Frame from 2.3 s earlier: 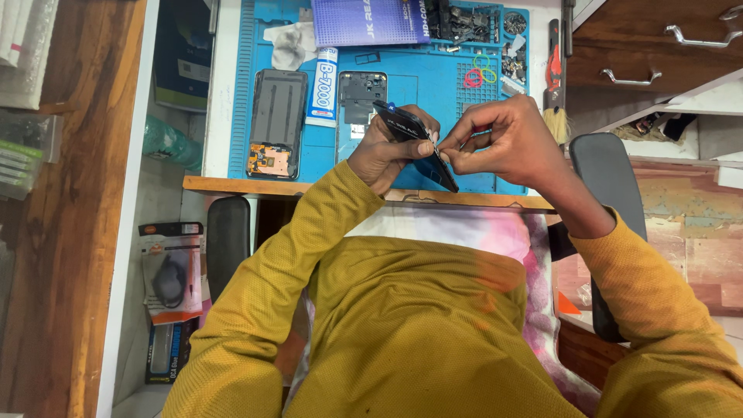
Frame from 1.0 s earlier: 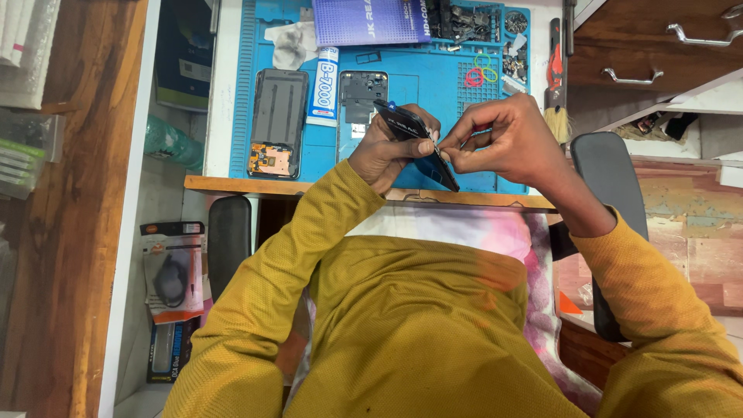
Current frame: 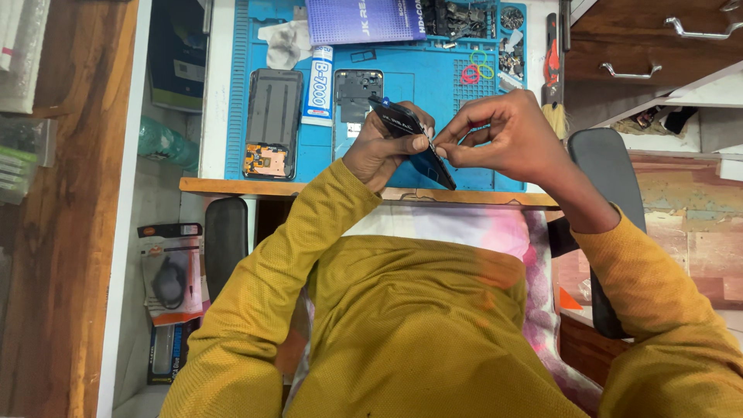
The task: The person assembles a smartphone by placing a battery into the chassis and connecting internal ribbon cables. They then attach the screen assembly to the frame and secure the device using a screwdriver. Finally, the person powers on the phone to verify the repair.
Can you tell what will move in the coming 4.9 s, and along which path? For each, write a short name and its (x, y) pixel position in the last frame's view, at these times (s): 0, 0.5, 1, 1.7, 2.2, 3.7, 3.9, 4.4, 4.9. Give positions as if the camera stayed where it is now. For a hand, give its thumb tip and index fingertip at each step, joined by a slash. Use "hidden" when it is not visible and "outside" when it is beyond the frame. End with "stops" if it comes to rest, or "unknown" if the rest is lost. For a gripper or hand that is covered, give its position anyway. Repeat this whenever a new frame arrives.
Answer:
black smartphone with JK REAL screen film: (413, 142) (412, 142) (412, 141) (413, 142) (412, 142) (409, 134) stops
small thin metal blade: hidden hidden hidden hidden hidden hidden hidden (446, 102) (433, 120)
left hand: (425, 144)/(418, 130) (424, 145)/(418, 131) (424, 142)/(419, 129) (425, 144)/(418, 132) (426, 147)/(421, 134) (418, 122)/(411, 113) (416, 121)/(411, 112) (407, 111)/(401, 107) (400, 113)/(400, 109)
right hand: (443, 154)/(440, 144) (442, 153)/(441, 142) (443, 153)/(438, 142) (444, 154)/(441, 142) (445, 154)/(440, 144) (468, 112)/(472, 99) (470, 109)/(475, 94) (459, 108)/(455, 91) (442, 127)/(444, 111)

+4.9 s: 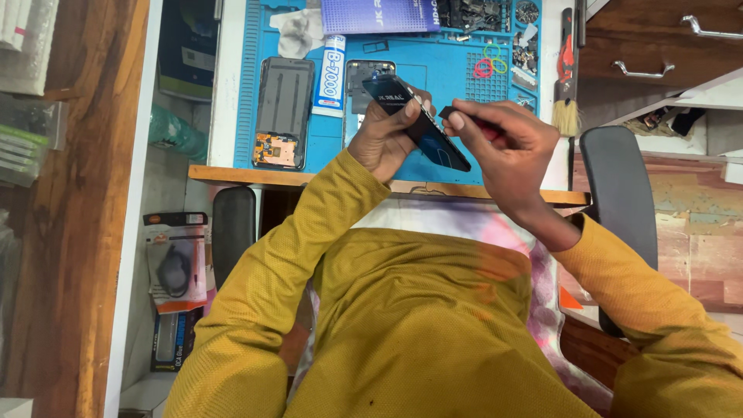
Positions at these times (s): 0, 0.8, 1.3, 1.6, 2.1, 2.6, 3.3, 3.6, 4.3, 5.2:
small thin metal blade: (447, 113) (441, 122) stops
right hand: (456, 119)/(459, 104) (450, 129)/(454, 116) stops

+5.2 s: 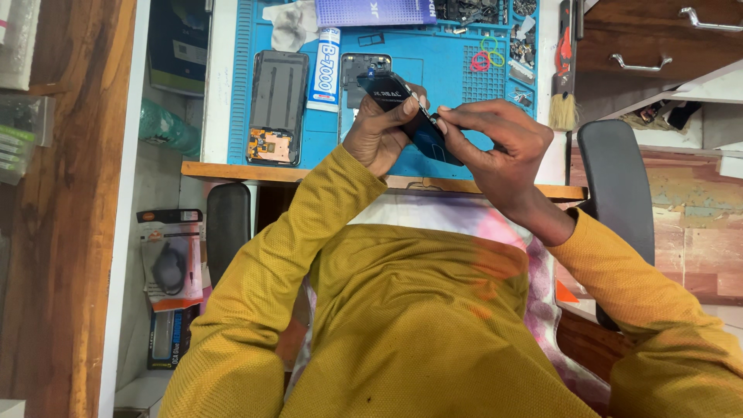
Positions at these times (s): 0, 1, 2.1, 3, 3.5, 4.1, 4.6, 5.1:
black smartphone with JK REAL screen film: (411, 118) (408, 88) (415, 85) (420, 89) stops
small thin metal blade: (434, 116) (500, 65) (493, 88) stops
left hand: (411, 102)/(410, 99) (388, 70)/(409, 61) (384, 54)/(423, 50) (425, 75)/(448, 75) (416, 72)/(443, 82) (377, 62)/(440, 74) (381, 63)/(439, 82) (381, 63)/(442, 76)
right hand: (443, 125)/(446, 109) (510, 61)/(506, 53) (439, 123)/(421, 129) (424, 133)/(417, 145) (422, 137)/(417, 151) (417, 140)/(414, 153) (426, 129)/(428, 156) (462, 91)/(461, 81)

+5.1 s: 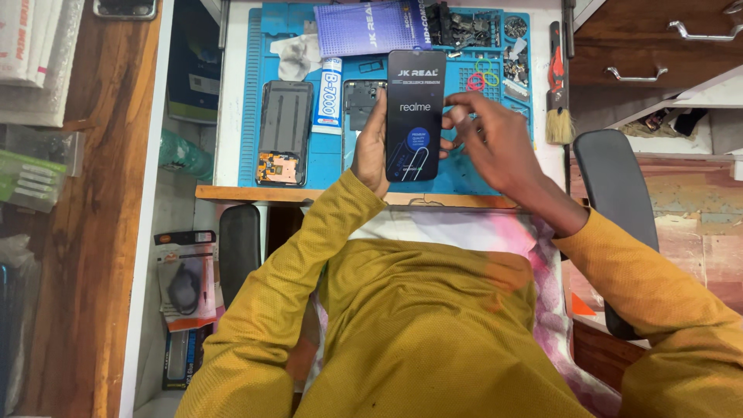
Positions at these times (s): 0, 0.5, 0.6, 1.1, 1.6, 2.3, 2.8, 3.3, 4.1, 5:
black smartphone with JK REAL screen film: (414, 116) (413, 116) (412, 117) (406, 119) (406, 118) (406, 117) (388, 104) (389, 102) (389, 101) (381, 102)
left hand: (377, 91)/(435, 100) (376, 90)/(431, 98) (375, 90)/(429, 97) (369, 92)/(427, 98) (371, 90)/(426, 97) (372, 90)/(428, 98) (349, 80)/(413, 79) (349, 78)/(411, 80) (350, 77)/(409, 78) (344, 77)/(403, 74)
right hand: (454, 113)/(453, 104) (430, 143)/(441, 87) (430, 145)/(439, 90) (451, 130)/(453, 103) (440, 153)/(445, 121) (443, 158)/(444, 129) (487, 104)/(501, 81) (465, 182)/(467, 169) (632, 26)/(613, 44) (487, 116)/(487, 96)

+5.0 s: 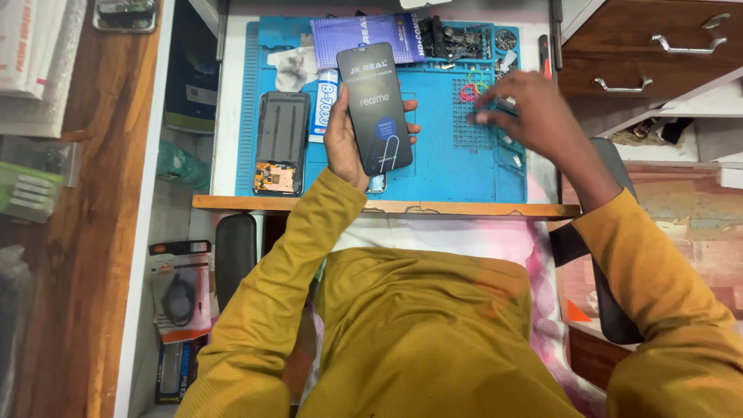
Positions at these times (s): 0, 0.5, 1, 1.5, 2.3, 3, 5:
right hand: (479, 122)/(478, 103) (506, 115)/(513, 98) (505, 100)/(504, 89) (503, 104)/(492, 95) (510, 121)/(483, 97) (520, 97)/(495, 75) outside

